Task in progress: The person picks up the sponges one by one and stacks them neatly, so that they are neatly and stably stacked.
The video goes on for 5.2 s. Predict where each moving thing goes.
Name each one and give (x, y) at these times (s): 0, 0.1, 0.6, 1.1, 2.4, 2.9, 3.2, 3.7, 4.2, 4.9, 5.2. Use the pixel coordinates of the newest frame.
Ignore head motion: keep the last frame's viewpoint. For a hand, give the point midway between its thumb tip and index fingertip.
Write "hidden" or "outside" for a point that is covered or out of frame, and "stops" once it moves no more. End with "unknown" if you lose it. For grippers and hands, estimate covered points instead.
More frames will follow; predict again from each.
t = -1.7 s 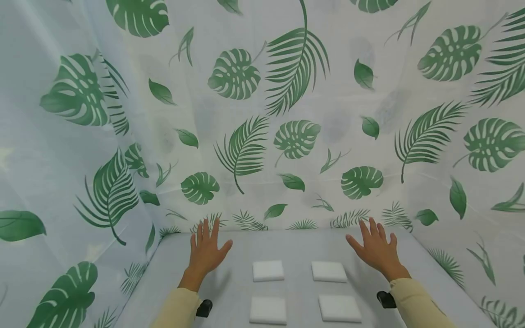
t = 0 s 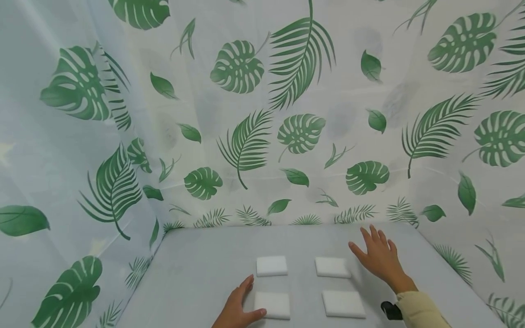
white rectangular sponge: (344, 303) (344, 303) (344, 303) (344, 303) (343, 302) (343, 300) (340, 296) (323, 286) (296, 283) (272, 292) (271, 295)
right hand: (364, 237) (363, 238) (362, 245) (357, 250) (360, 302) (360, 299) (356, 294) (340, 284) (313, 281) (288, 286) (288, 292)

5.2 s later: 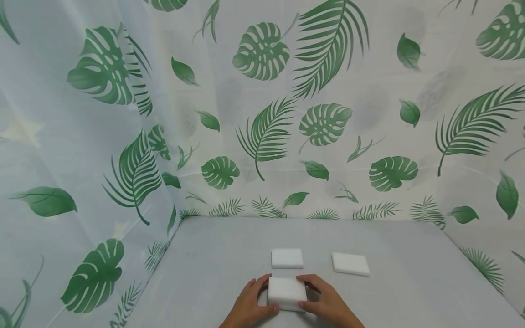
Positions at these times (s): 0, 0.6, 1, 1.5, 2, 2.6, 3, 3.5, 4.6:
right hand: (304, 288) (304, 292) (303, 291) (303, 292) (309, 281) (329, 263) (342, 259) (356, 258) (369, 261)

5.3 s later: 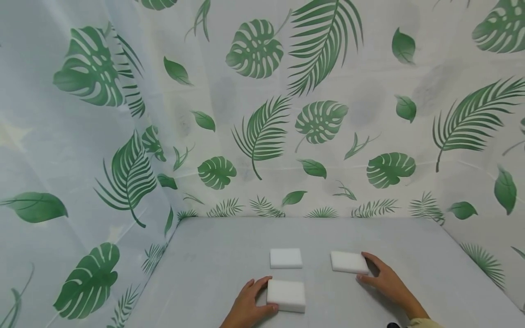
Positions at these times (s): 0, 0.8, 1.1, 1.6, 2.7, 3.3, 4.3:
white rectangular sponge: (349, 262) (348, 263) (349, 261) (347, 258) (317, 261) (297, 272) (286, 286)
right hand: (367, 263) (367, 261) (369, 259) (366, 258) (336, 261) (317, 270) (304, 283)

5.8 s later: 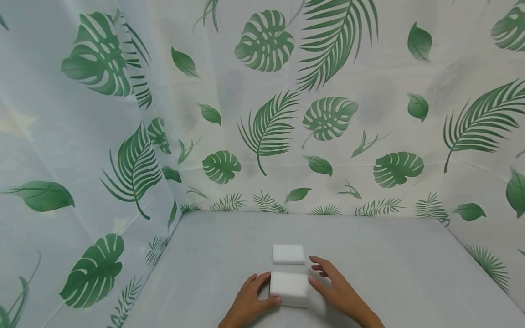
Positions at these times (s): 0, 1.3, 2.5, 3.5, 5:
white rectangular sponge: (289, 254) (289, 254) (289, 254) (289, 255) (302, 250)
right hand: (316, 265) (325, 252) (307, 251) (308, 254) (322, 249)

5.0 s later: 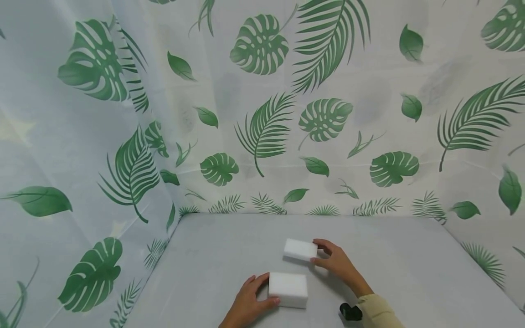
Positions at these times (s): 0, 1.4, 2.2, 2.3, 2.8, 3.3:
white rectangular sponge: (300, 251) (294, 257) (290, 272) (290, 273) (289, 278) (288, 279)
right hand: (320, 249) (315, 254) (311, 269) (311, 271) (310, 275) (308, 276)

